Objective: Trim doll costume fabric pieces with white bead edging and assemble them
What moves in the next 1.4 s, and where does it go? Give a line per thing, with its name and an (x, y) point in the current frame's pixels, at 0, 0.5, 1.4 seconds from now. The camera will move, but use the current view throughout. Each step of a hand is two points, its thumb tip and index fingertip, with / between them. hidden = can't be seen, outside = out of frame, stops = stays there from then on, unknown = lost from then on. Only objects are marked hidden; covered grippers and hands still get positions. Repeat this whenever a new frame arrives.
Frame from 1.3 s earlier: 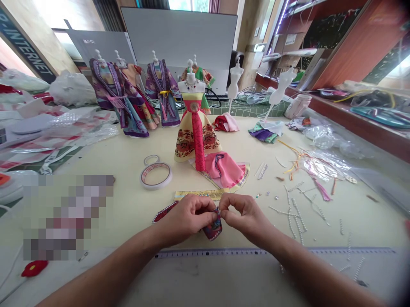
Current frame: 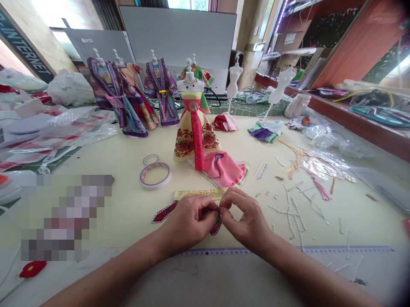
dark red patterned fabric strip with white bead edging: (211, 219) (213, 219) (196, 197)
left hand: (217, 214)/(216, 226) (218, 209)/(215, 222) (198, 178)/(198, 185)
right hand: (226, 209)/(226, 216) (227, 209)/(228, 217) (235, 191)/(235, 196)

